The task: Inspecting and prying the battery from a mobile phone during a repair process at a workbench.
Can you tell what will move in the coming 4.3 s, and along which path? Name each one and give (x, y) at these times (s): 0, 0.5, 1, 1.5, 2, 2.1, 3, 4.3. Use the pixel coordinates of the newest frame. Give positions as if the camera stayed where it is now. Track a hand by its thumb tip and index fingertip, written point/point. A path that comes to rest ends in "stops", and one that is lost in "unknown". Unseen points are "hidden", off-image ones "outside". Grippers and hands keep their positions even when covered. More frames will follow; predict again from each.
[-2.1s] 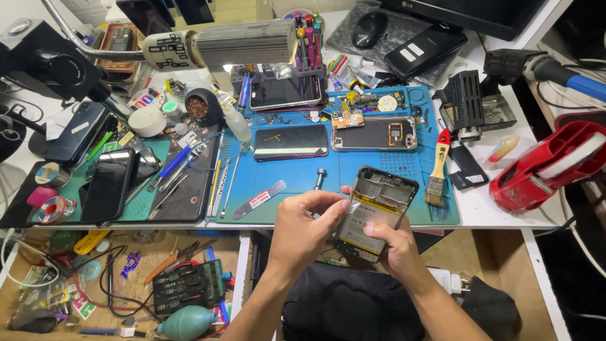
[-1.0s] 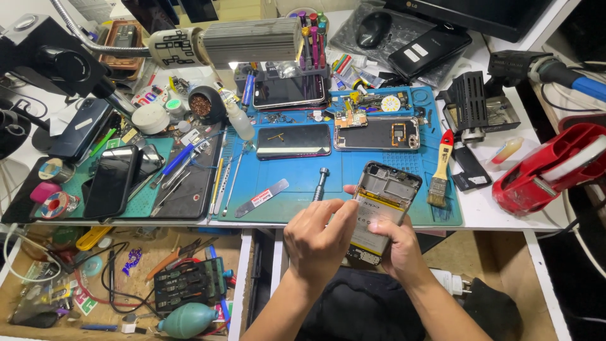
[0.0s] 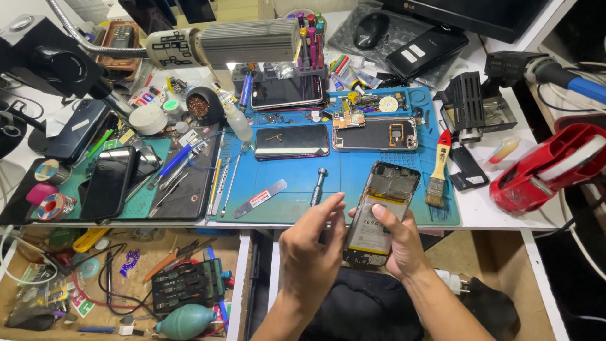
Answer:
opened phone with exposed battery: (381, 214) (369, 220) (370, 220) (372, 222) (373, 224) (372, 224) (372, 223) (408, 222)
silver precision screwdriver: (317, 190) (317, 190) (317, 190) (317, 190) (317, 190) (317, 190) (317, 190) (321, 177)
left hand: (342, 216)/(340, 194) (351, 200)/(363, 199) (347, 204)/(343, 207) (344, 202)/(359, 188) (342, 205)/(359, 186) (344, 212)/(360, 184) (352, 208)/(352, 206) (339, 204)/(341, 204)
right hand: (376, 210)/(364, 203) (361, 218)/(358, 202) (364, 215)/(356, 204) (374, 206)/(357, 212) (375, 209)/(357, 208) (374, 208)/(358, 211) (375, 209)/(358, 216) (417, 205)/(386, 187)

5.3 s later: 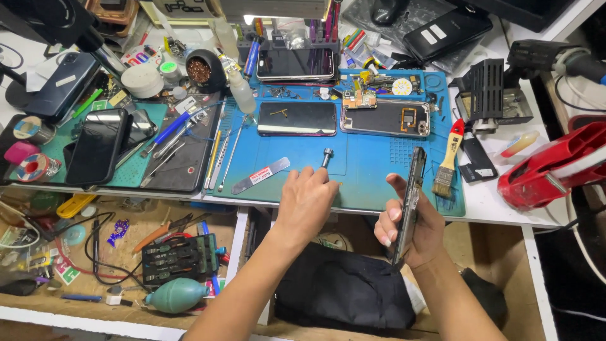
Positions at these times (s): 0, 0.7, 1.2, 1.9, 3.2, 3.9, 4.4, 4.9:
opened phone with exposed battery: (408, 207) (403, 210) (393, 215) (389, 215) (374, 218) (368, 215) (374, 217) (373, 217)
silver precision screwdriver: (324, 165) (296, 166) stops
left hand: (327, 192)/(331, 194) (320, 184)/(325, 189) (375, 211)/(382, 205) (367, 210)/(372, 218) (350, 205)/(365, 196) (339, 196)/(350, 186) (345, 202)/(358, 192) (344, 201)/(355, 187)
right hand: (419, 193)/(389, 175) (413, 197)/(383, 180) (400, 207)/(381, 194) (394, 211)/(376, 198) (385, 203)/(363, 196) (383, 206)/(363, 199) (391, 213)/(366, 206) (386, 211)/(360, 203)

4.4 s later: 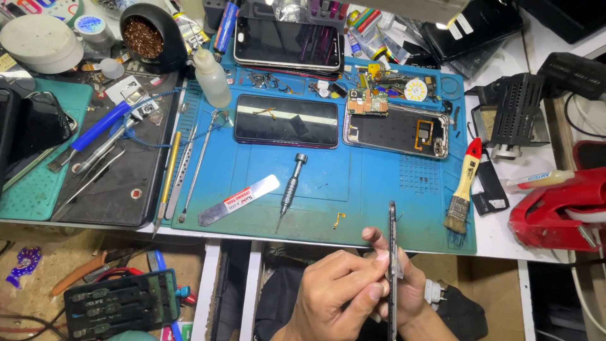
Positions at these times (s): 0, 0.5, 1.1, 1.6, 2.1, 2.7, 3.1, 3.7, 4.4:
opened phone with exposed battery: (393, 275) (390, 273) (382, 270) (383, 268) (386, 268) (378, 262) (376, 261) (376, 264) (375, 269)
left hand: (377, 283)/(389, 260) (374, 278)/(384, 252) (365, 269)/(372, 255) (358, 272)/(366, 270) (358, 273)/(366, 269) (344, 262)/(344, 273) (340, 261)/(341, 274) (345, 261)/(348, 267) (351, 266)/(356, 268)
right hand: (400, 254)/(366, 237) (393, 248)/(360, 233) (391, 245)/(364, 226) (393, 255)/(373, 227) (393, 257)/(373, 228) (378, 250)/(367, 235) (376, 248)/(364, 233) (377, 248)/(362, 237) (382, 247)/(360, 223)

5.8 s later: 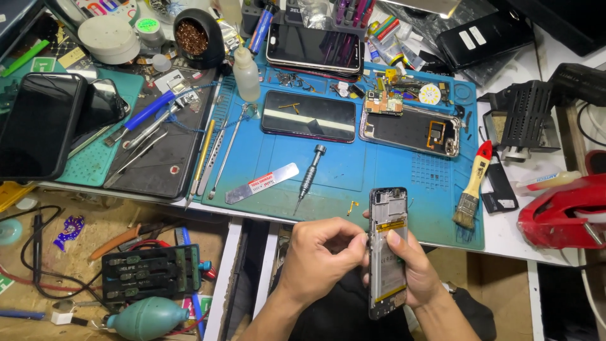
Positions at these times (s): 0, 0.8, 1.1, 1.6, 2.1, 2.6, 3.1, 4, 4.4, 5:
opened phone with exposed battery: (388, 252) (413, 249) (425, 231) (427, 229) (427, 227) (427, 228) (424, 255) (404, 252) stops
left hand: (365, 238)/(367, 247) (367, 232)/(369, 234) (365, 219)/(360, 222) (331, 212)/(331, 223) (332, 215)/(329, 221) (316, 218)/(326, 218) (404, 234)/(412, 223) (390, 244)/(393, 255) (388, 245)/(393, 248) (384, 242)/(383, 251)
right hand: (390, 232)/(367, 215) (419, 229)/(386, 206) (436, 216)/(404, 189) (440, 213)/(406, 188) (439, 213)/(405, 188) (437, 213)/(405, 187) (437, 239)/(394, 201) (407, 239)/(381, 203) (408, 236)/(383, 200) (402, 238)/(377, 201)

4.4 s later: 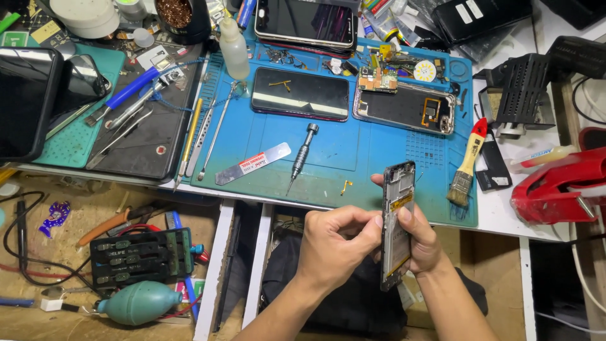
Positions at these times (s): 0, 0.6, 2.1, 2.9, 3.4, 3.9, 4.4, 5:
opened phone with exposed battery: (398, 225) (394, 227) (397, 227) (394, 226) (395, 225) (394, 225) (391, 228) (424, 209)
left hand: (380, 220)/(385, 223) (375, 216)/(375, 226) (380, 218)/(388, 211) (380, 220)/(384, 221) (379, 219)/(381, 225) (379, 215)/(387, 219) (378, 217)/(375, 230) (290, 173)/(290, 177)
right hand: (400, 211)/(375, 178) (394, 213)/(369, 179) (403, 206)/(369, 183) (399, 214)/(378, 184) (397, 218)/(380, 185) (402, 209)/(380, 181) (395, 214)/(373, 185) (439, 196)/(415, 169)

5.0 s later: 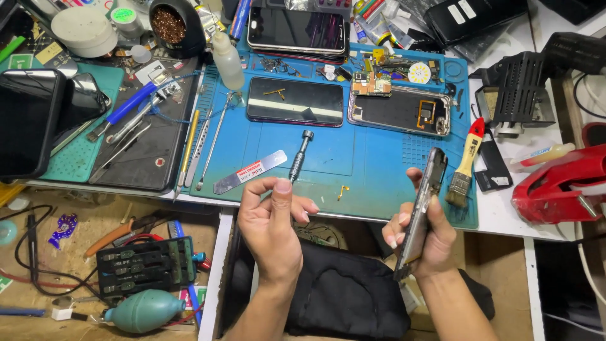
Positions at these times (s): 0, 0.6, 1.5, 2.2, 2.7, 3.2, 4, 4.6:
opened phone with exposed battery: (419, 214) (400, 218) (388, 216) (387, 214) (410, 217) (413, 215) (438, 207) (441, 206)
left hand: (282, 183)/(283, 186) (332, 196)/(339, 183) (358, 206)/(361, 209) (348, 198)/(351, 192) (385, 205)/(390, 205) (382, 202)/(378, 200) (411, 199)/(405, 209) (419, 195)/(410, 209)
right hand: (433, 200)/(409, 174) (409, 203)/(385, 180) (383, 209)/(377, 190) (383, 203)/(368, 194) (404, 200)/(395, 183) (413, 200)/(403, 185) (421, 206)/(428, 184) (424, 203)/(432, 187)

